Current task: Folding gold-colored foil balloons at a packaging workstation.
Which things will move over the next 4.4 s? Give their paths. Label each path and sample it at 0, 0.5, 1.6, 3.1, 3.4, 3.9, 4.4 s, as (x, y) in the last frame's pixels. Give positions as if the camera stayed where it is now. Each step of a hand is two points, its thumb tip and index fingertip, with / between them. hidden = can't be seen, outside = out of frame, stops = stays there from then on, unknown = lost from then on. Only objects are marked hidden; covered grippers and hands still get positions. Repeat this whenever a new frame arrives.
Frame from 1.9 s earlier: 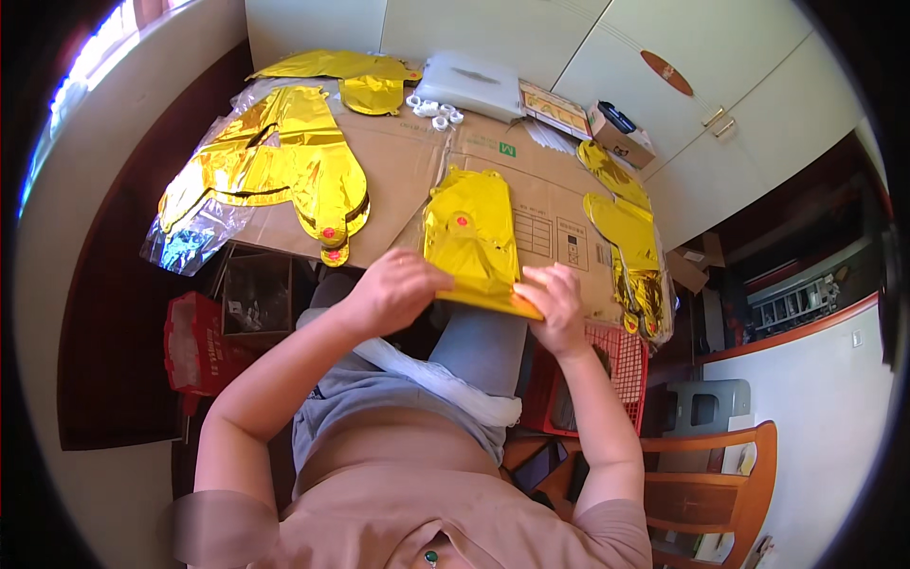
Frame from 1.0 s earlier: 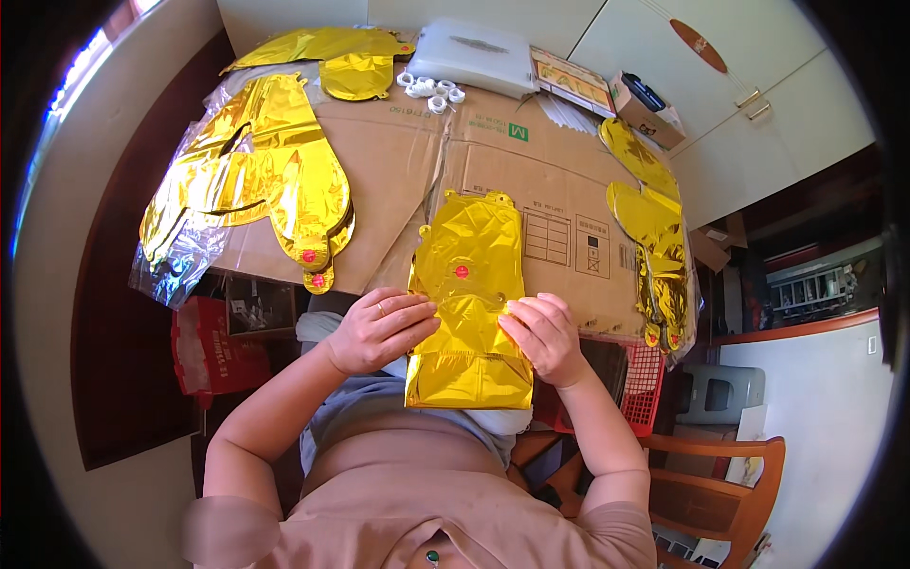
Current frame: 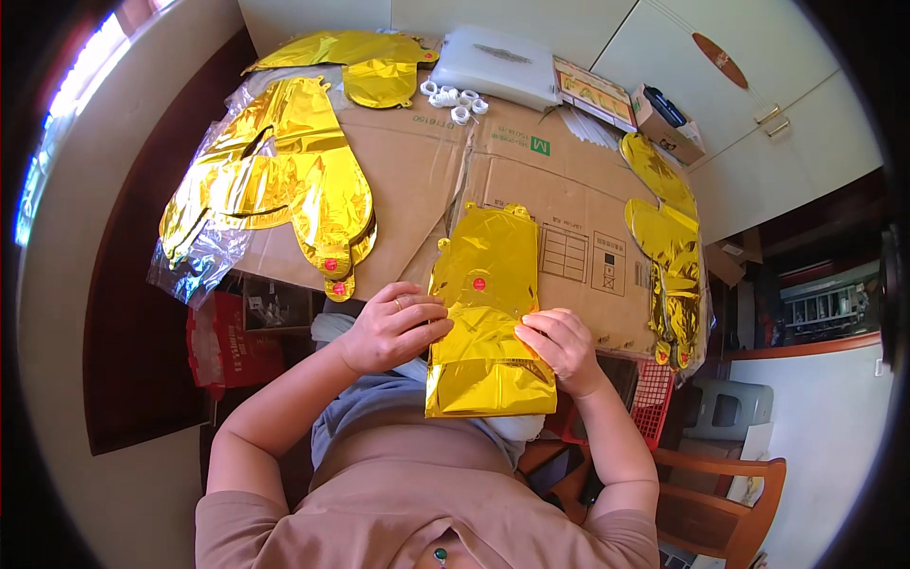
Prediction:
folded gold foil balloon: (486, 310) (491, 283) (503, 252) (501, 258) (492, 257) (493, 264) (475, 305)
left hand: (435, 330)/(446, 324) (434, 320)/(436, 312) (449, 284)/(439, 241) (494, 296)/(485, 235) (490, 308)/(479, 238) (443, 356)/(434, 313) (454, 338)/(453, 322)
right hand: (532, 345)/(523, 328) (532, 328)/(528, 310) (524, 289)/(524, 286) (527, 257)/(560, 213) unknown

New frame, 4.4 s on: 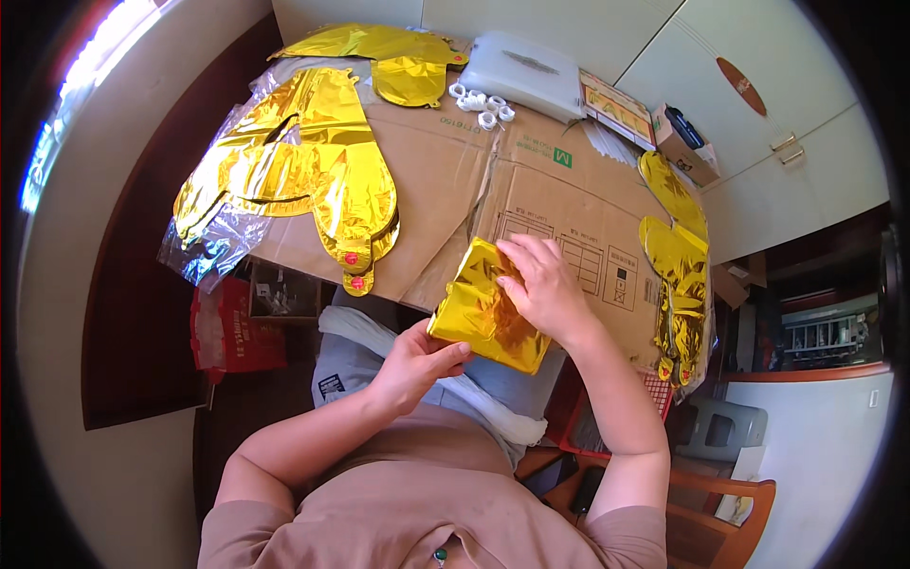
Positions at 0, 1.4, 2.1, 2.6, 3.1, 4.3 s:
folded gold foil balloon: (491, 309) (505, 262) (500, 272) (511, 278) stops
left hand: (468, 340)/(467, 325) (481, 307)/(471, 239) (448, 314)/(473, 250) (459, 313)/(485, 270) (467, 322)/(493, 278) (482, 293)/(496, 231)
right hand: (506, 280)/(505, 242) (570, 247)/(570, 211) (560, 248)/(553, 236) (560, 248)/(550, 242) (571, 249)/(566, 249) (540, 263)/(565, 222)

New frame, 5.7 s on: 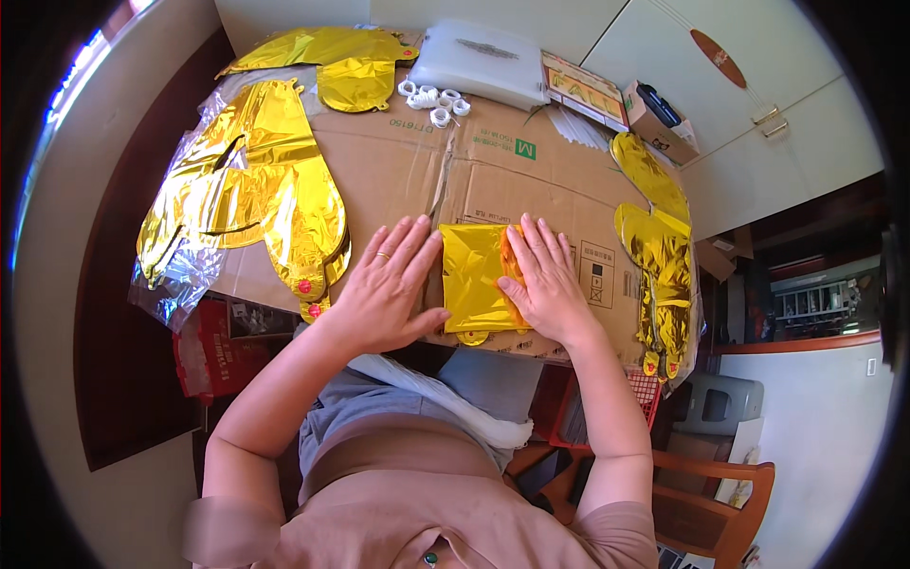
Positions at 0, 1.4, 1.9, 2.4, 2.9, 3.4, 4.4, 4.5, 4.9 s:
left hand: (443, 309)/(436, 232) (468, 290)/(462, 234) (425, 273)/(434, 236) (424, 278)/(437, 239) (425, 281)/(439, 239) (446, 258)/(444, 218) (413, 266)/(432, 236) stops

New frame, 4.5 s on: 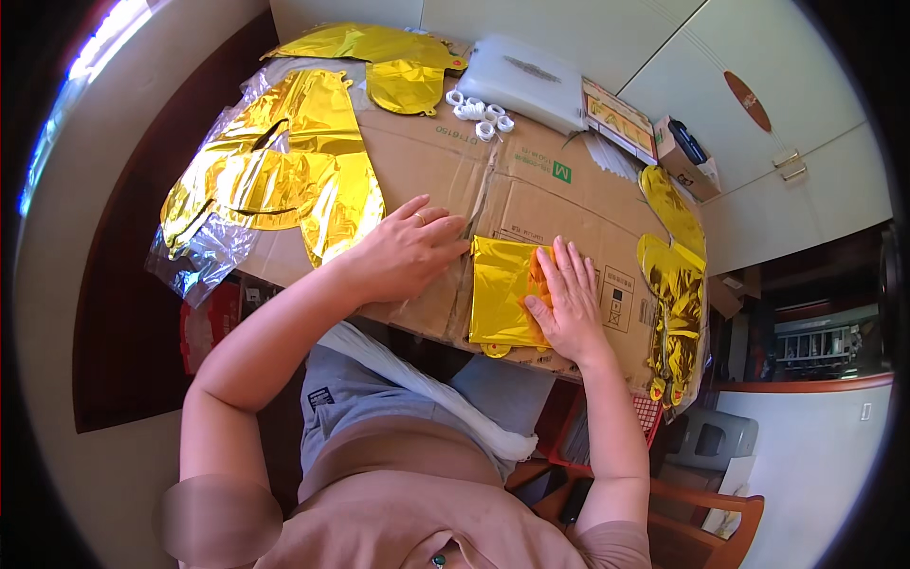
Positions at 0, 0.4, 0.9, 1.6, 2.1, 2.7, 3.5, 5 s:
folded gold foil balloon: (512, 293) (513, 294) (512, 294) (513, 294) (525, 293) (510, 304) (516, 307) (509, 314)
left hand: (442, 266)/(465, 242) (447, 266)/(471, 245) (445, 280)/(474, 245) (453, 303)/(473, 268) (452, 326)/(466, 303) (443, 320)/(448, 292) (472, 302)/(485, 236) (514, 284)/(535, 260)
right hand: (526, 297)/(544, 249) (528, 298)/(544, 248) (529, 299)/(546, 249) (537, 296)/(549, 249) (551, 281)/(558, 242) (553, 274)/(561, 246) (561, 357)/(576, 334) (545, 301)/(536, 291)

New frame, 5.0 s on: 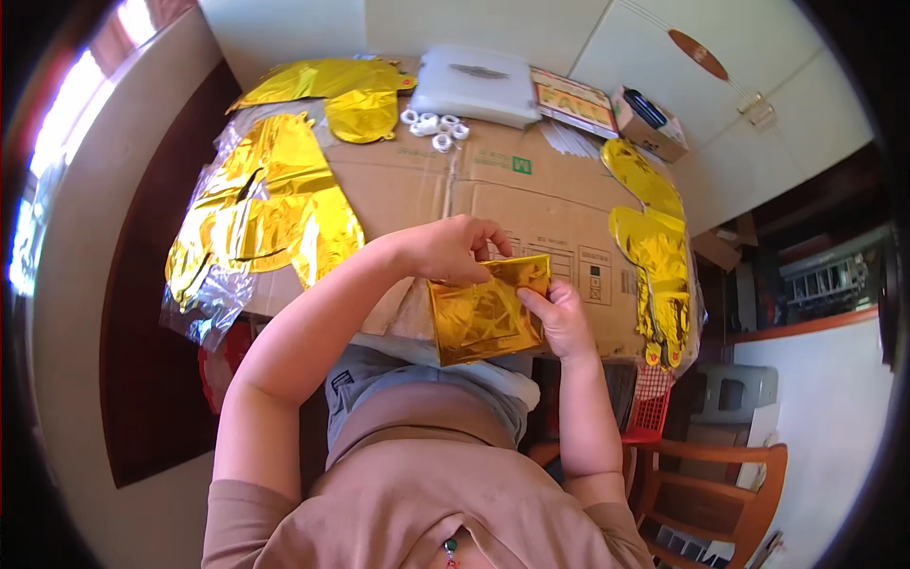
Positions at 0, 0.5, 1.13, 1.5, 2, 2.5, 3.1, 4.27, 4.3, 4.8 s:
folded gold foil balloon: (489, 309) (497, 335) (492, 334) (492, 332) (488, 331) (486, 333) (486, 334) (485, 328) (485, 327) (477, 327)
left hand: (487, 281)/(505, 255) (449, 295)/(473, 277) (455, 295)/(464, 268) (455, 294)/(462, 257) (452, 288)/(462, 277) (447, 280)/(456, 284) (447, 285)/(453, 293) (448, 285)/(455, 284) (447, 285)/(454, 283) (440, 282)/(446, 278)
right hand: (520, 290)/(512, 283) (541, 312)/(530, 296) (537, 316)/(527, 303) (539, 316)/(530, 304) (532, 321)/(524, 307) (527, 322)/(522, 307) (526, 324)/(520, 309) (534, 313)/(524, 302) (536, 311)/(525, 300) (526, 292)/(518, 286)

